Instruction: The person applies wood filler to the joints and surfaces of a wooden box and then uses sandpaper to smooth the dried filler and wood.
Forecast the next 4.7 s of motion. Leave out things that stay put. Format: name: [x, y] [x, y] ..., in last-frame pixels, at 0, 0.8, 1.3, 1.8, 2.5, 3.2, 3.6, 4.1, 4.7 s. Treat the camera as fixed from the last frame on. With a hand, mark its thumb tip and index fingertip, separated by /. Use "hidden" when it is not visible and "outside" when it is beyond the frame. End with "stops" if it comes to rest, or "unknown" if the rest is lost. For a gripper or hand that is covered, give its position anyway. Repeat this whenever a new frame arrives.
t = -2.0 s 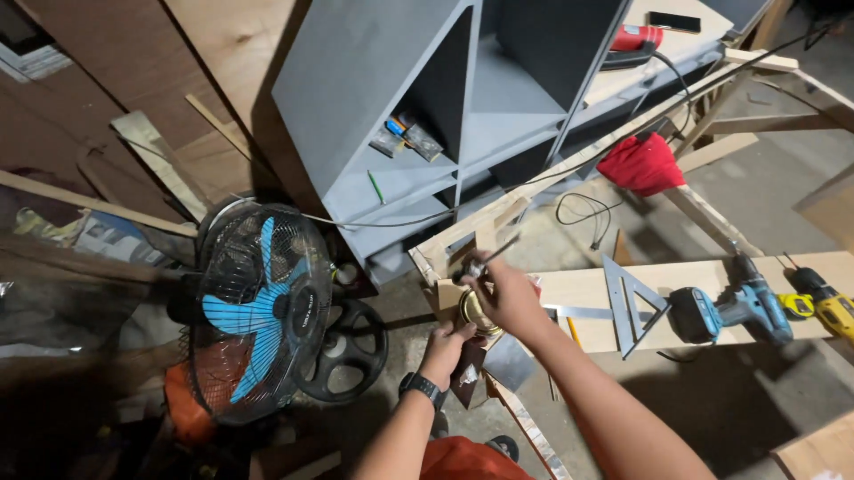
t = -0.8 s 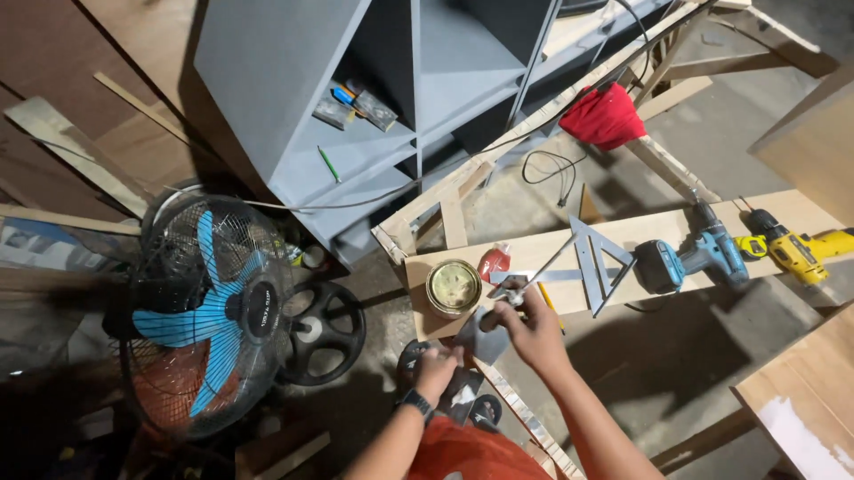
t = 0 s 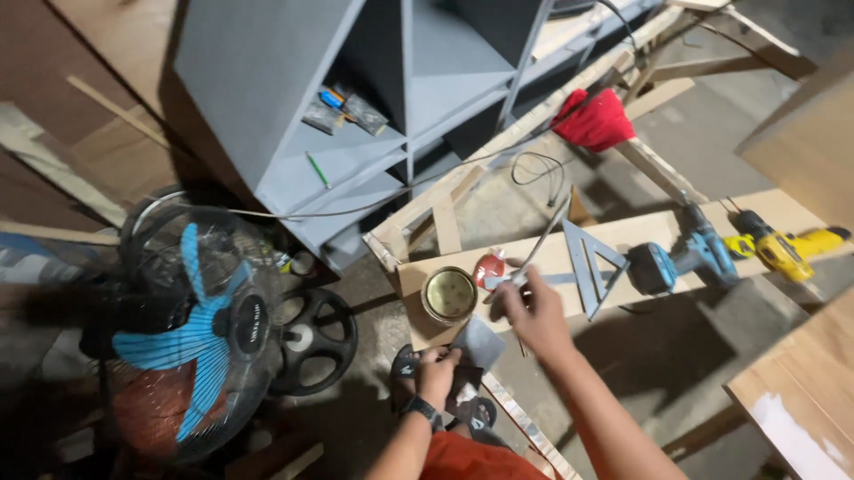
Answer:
metal scraper with a blob of white filler: [464, 389] [364, 412] [372, 375] [402, 342] outside outside hidden hidden hidden
plain metal scraper: [478, 345] [403, 362] [414, 330] [442, 326] outside outside outside outside outside
red hardener tube: [488, 269] [488, 269] [493, 270] [516, 250] outside outside outside outside outside
small translucent tube cap: [498, 253] [498, 253] hidden hidden outside outside outside outside outside
long screwdriver: [526, 267] [480, 301] [486, 306] stops
left hand: [458, 351]/[457, 358] [378, 357]/[384, 350] [383, 321]/[391, 319] [427, 292]/[429, 303] outside outside outside outside outside
right hand: [503, 286]/[503, 268] [480, 308]/[477, 293] [500, 268]/[499, 258] [507, 251]/[506, 244] outside outside outside outside outside

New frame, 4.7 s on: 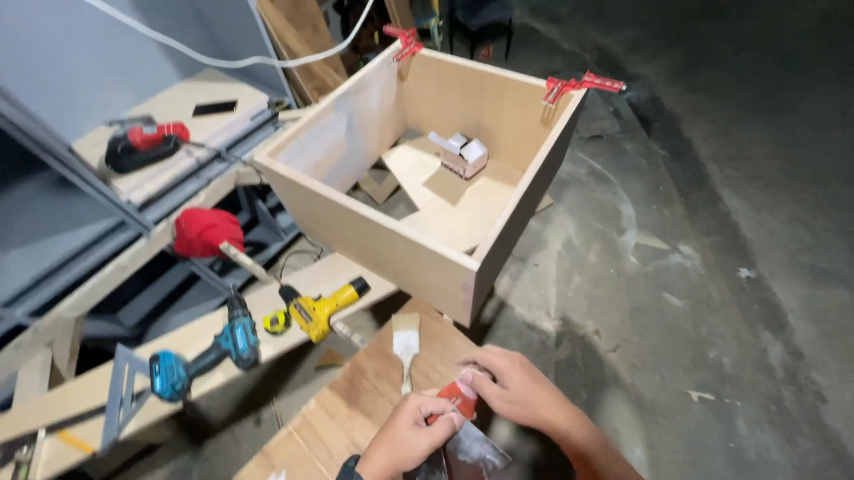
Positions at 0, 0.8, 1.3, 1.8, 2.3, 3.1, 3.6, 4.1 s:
metal scraper with a blob of white filler: hidden hidden [376, 404] [381, 415] [365, 428] [429, 403] [409, 393] [412, 361]
plain metal scraper: [474, 453] [403, 396] [395, 354] [407, 366] [395, 389] [430, 403] stops
red hardener tube: [458, 399] [399, 363] [376, 331] [400, 339] [467, 343] [469, 375] [476, 354] [492, 327]
small translucent tube cap: [468, 383] [440, 336] hidden hidden hidden hidden hidden hidden
left hand: [461, 416]/[430, 433] [403, 377]/[390, 394] [382, 344]/[385, 357] [403, 350]/[391, 370] [385, 376]/[393, 380] [405, 384]/[410, 388] [406, 363]/[428, 365] [402, 341]/[410, 339]
right hand: [467, 376]/[467, 381] [437, 344]/[434, 337] [444, 357]/[445, 354] [433, 338]/[420, 338] [476, 321]/[459, 334] [468, 374]/[460, 357] [474, 357]/[477, 352] [496, 330]/[499, 324]

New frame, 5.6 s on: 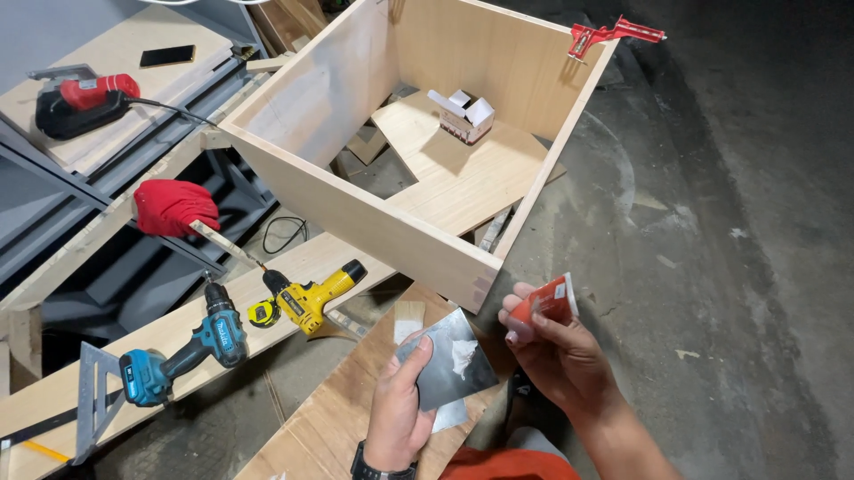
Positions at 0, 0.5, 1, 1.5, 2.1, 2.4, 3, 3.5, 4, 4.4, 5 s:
metal scraper with a blob of white filler: [448, 360] [453, 362] [444, 365] [434, 374] [445, 382] [447, 383] [442, 384] [439, 380] [441, 377] [439, 374] [436, 371]
red hardener tube: [544, 307] [548, 315] [538, 336] [523, 324] [513, 331] [515, 334] [513, 336] [508, 339] [507, 338] [502, 335] [489, 334]
left hand: [426, 338]/[432, 335] [434, 342]/[442, 332] [423, 344]/[430, 337] [410, 352]/[418, 341] [422, 359]/[431, 347] [423, 361]/[432, 346] [418, 362]/[428, 349] [417, 359]/[427, 347] [417, 355]/[428, 342] stops
right hand: [534, 317]/[519, 290] [537, 322]/[528, 298] [531, 348]/[502, 306] [508, 328]/[484, 320] [499, 324]/[488, 356] [504, 324]/[480, 351] [498, 328]/[493, 359] [496, 330]/[497, 366] [499, 328]/[501, 370] [492, 328]/[472, 340] [483, 329]/[473, 324]

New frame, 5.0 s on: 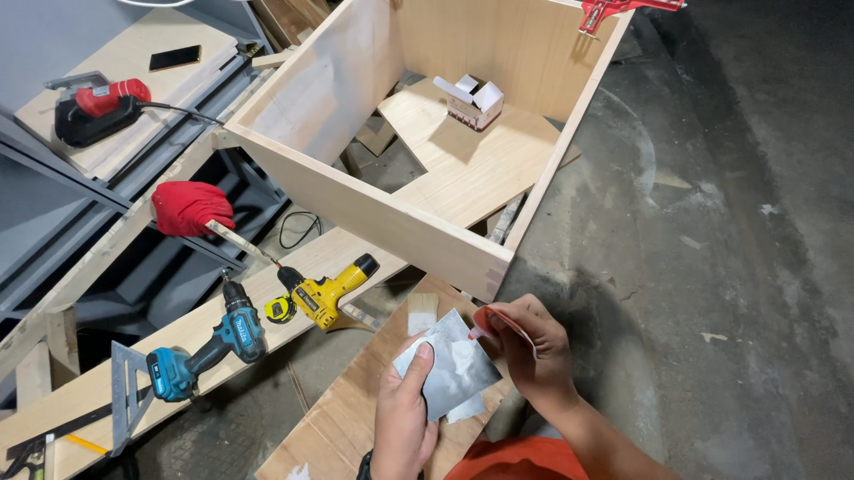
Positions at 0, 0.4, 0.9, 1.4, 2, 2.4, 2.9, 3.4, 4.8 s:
metal scraper with a blob of white filler: [448, 364] [446, 363] [431, 395] [382, 380] [381, 390] [402, 375] [419, 375] [417, 378] [393, 375]
plain metal scraper: [466, 408] [466, 408] [466, 408] [466, 408] [466, 408] [466, 408] [466, 408] [466, 408] [449, 393]
red hardener tube: [500, 325] [492, 318] [455, 354] [394, 349] [389, 356] [412, 342] [430, 343] [428, 344] [404, 432]
small translucent tube cap: hidden hidden hidden hidden hidden [441, 357] [458, 357] [453, 358] [412, 420]
left hand: [425, 344]/[434, 331] [423, 345]/[431, 331] [425, 368]/[444, 356] [356, 367]/[377, 351] [349, 383]/[371, 356] [368, 367]/[389, 343] [385, 365]/[409, 341] [384, 368]/[406, 344] [364, 366]/[384, 356]
right hand: [494, 320]/[484, 316] [494, 318]/[484, 310] [462, 357]/[461, 361] [467, 330]/[469, 334] [448, 368]/[440, 352] [440, 372]/[444, 361] [461, 344]/[450, 348] [465, 342]/[452, 361] [450, 413]/[444, 361]

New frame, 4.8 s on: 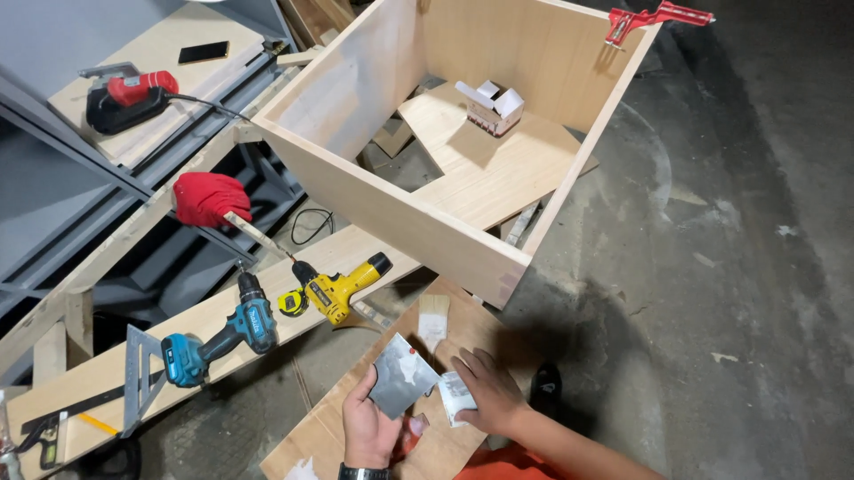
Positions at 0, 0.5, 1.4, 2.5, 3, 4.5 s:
metal scraper with a blob of white filler: [402, 376] [412, 368] [410, 373] [427, 404] [442, 413] [629, 345]
plain metal scraper: [456, 397] [462, 395] [492, 386] [458, 348] [472, 365] [677, 307]
left hand: [374, 365]/[394, 357] [385, 358]/[402, 348] [387, 355]/[409, 358] [436, 344]/[425, 365] [457, 356]/[448, 378] [630, 308]/[621, 326]
right hand: [456, 418]/[452, 366] [467, 445]/[455, 395] [505, 368]/[494, 367] [483, 348]/[488, 359] [468, 348]/[495, 360] [717, 302]/[723, 323]

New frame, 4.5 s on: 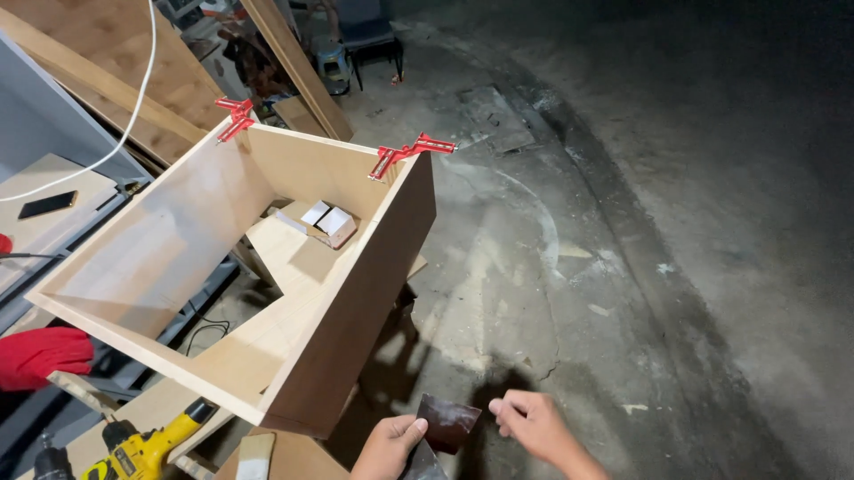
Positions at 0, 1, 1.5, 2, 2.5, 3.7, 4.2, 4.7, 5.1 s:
metal scraper with a blob of white filler: [424, 465] [453, 469] [462, 476] [429, 465] [435, 471] [400, 469] outside outside outside
plain metal scraper: [447, 423] [472, 406] [485, 428] [450, 403] [453, 410] [497, 424] outside outside outside
left hand: [427, 422]/[416, 445] [453, 409]/[458, 431] [462, 419]/[467, 445] [418, 405]/[431, 429] [426, 410]/[431, 435] [379, 454]/[393, 451] outside outside outside
right hand: [495, 405]/[501, 426] [483, 400]/[478, 392] [476, 401]/[491, 414] [496, 382]/[499, 407] [511, 369]/[506, 393] [496, 405]/[495, 404] [453, 473]/[455, 471] [399, 473]/[409, 453] outside

